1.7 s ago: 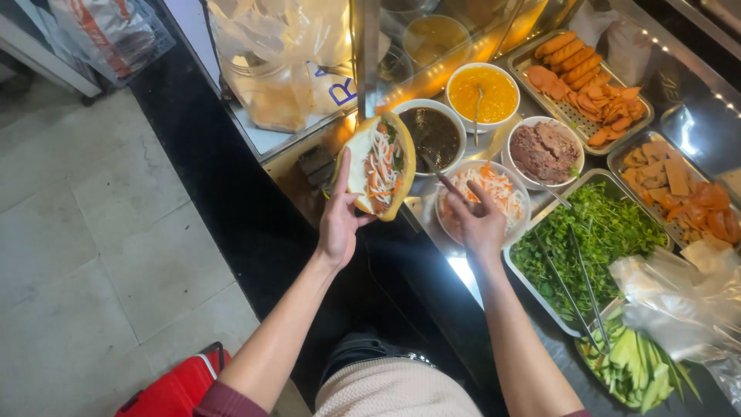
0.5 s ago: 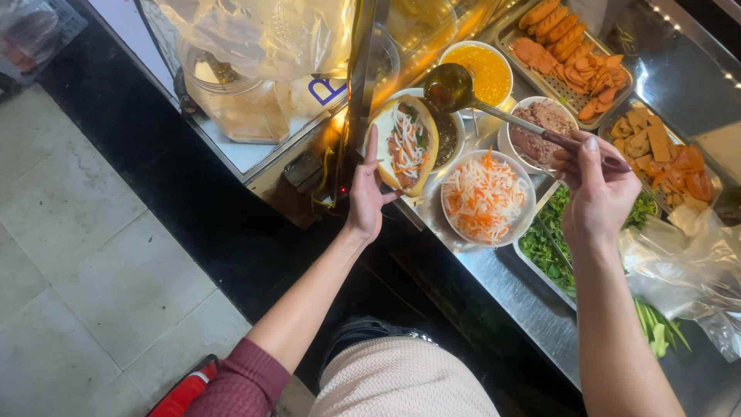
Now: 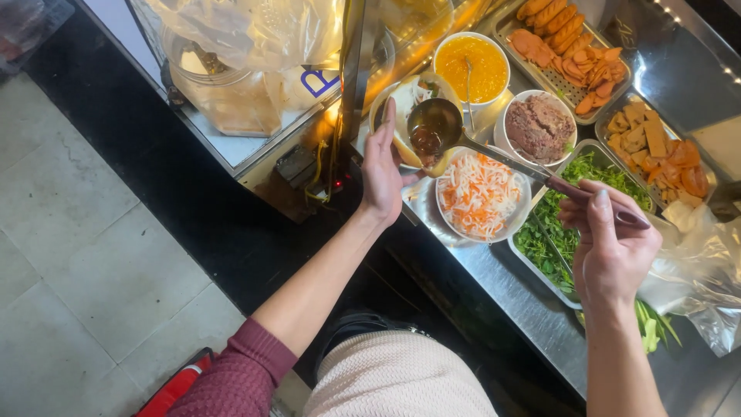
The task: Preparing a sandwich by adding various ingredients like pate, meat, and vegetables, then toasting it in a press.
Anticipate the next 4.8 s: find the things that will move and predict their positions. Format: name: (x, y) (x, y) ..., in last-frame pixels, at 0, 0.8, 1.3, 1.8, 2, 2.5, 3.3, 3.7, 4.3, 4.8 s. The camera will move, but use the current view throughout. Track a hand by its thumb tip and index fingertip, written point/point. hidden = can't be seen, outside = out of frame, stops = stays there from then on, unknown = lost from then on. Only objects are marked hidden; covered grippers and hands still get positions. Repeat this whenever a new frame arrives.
baguette sandwich: (421, 125) (414, 131) (408, 150) (609, 247) (702, 324) outside outside outside outside outside
ladle with brown handle: (521, 168) (537, 136) (452, 180) (441, 164) stops
metal tongs: (553, 246) (553, 246) (553, 246) (578, 267) (693, 379) outside outside outside outside outside
left hand: (378, 127)/(392, 96) (363, 146)/(375, 108) (370, 164)/(376, 123) (570, 239)/(581, 200) (672, 315)/(680, 274) outside outside outside outside outside
right hand: (594, 194)/(585, 182) (605, 193)/(596, 179) (459, 199)/(468, 181) (592, 301)/(612, 290) outside outside outside outside outside outside

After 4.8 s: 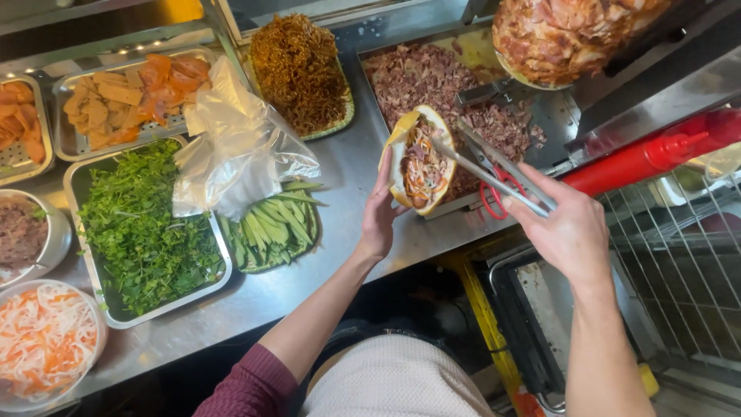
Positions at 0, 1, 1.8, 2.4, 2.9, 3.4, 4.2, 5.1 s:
baguette sandwich: (421, 160) (402, 157) (404, 152) (405, 150) (427, 155) (417, 174) (25, 334) (366, 315)
metal tongs: (492, 168) (518, 177) (500, 178) (511, 158) (525, 157) (481, 168) (348, 199) (355, 204)
left hand: (387, 188)/(389, 149) (354, 176)/(367, 140) (378, 176)/(367, 141) (376, 185)/(360, 150) (403, 186)/(387, 151) (394, 221)/(374, 175) outside (321, 337)/(298, 275)
right hand: (508, 205)/(524, 167) (532, 209)/(551, 187) (514, 216)/(516, 191) (518, 184)/(522, 163) (541, 184)/(538, 158) (508, 195)/(504, 161) (360, 222)/(376, 202) (345, 374)/(407, 295)

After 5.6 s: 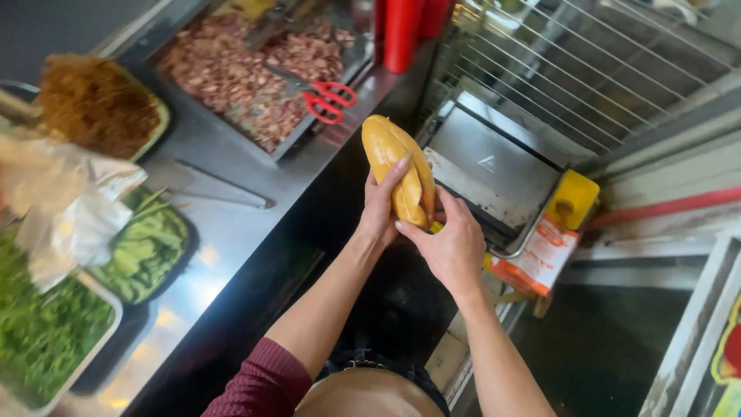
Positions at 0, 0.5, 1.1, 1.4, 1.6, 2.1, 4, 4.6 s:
baguette sandwich: (399, 171) (481, 219) (470, 199) (471, 178) (462, 191) hidden hidden hidden
sandwich press with steel lid: (492, 168) (492, 168) (526, 142) (529, 129) (522, 141) (496, 163) (477, 141) (477, 141)
left hand: (414, 157)/(404, 153) (451, 203)/(446, 187) (479, 133)/(474, 125) (487, 117)/(480, 111) (471, 146)/(469, 140) (423, 205)/(422, 197) unknown
right hand: (395, 225)/(434, 188) (459, 247)/(483, 243) (453, 216)/(468, 217) (464, 182)/(464, 190) (456, 193)/(459, 199) (430, 239)/(432, 238) (333, 159)/(327, 158) (328, 152)/(320, 145)

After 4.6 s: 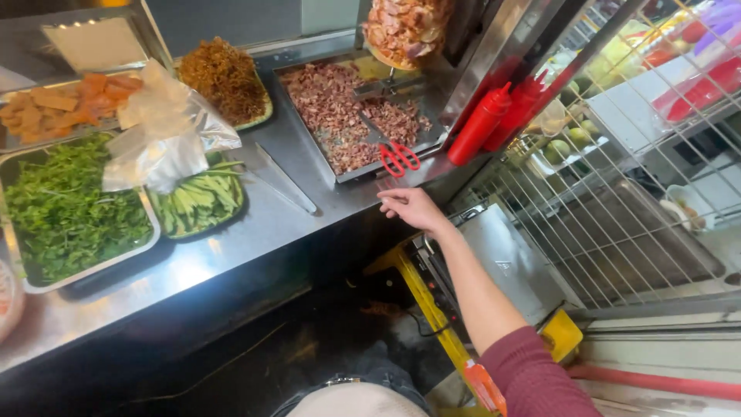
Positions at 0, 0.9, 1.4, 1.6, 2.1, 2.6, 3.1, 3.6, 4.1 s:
metal tongs: (281, 181) (281, 181) (281, 181) (281, 181) (269, 193) (358, 177) (349, 165) (275, 180) (287, 168)
right hand: (385, 201)/(379, 193) (484, 109)/(513, 90) (501, 108)/(512, 116) (432, 123)/(430, 139) (283, 216)/(297, 189) (369, 197)/(380, 180) (365, 195)/(372, 177) (290, 205)/(297, 187) (369, 152)/(360, 145)

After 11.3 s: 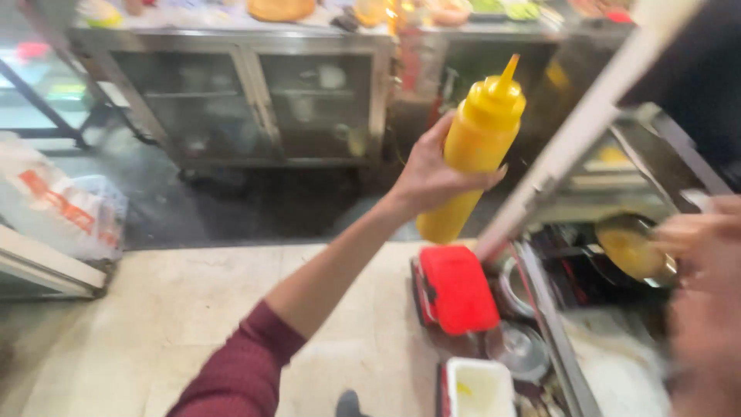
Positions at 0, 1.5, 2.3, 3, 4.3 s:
red squeeze bottle: hidden hidden (693, 13) (693, 13) (704, 25)
yellow squeeze bottle: (472, 153) (517, 16) (641, 2) (677, 9) (669, 17)
left hand: (504, 181)/(488, 129) (522, 5)/outside outside outside/(642, 3) (674, 28)/(656, 29)
right hand: (613, 211)/(630, 188) (493, 39)/(506, 39) (610, 12)/(621, 23) (659, 15)/(677, 16) (693, 15)/(716, 14)

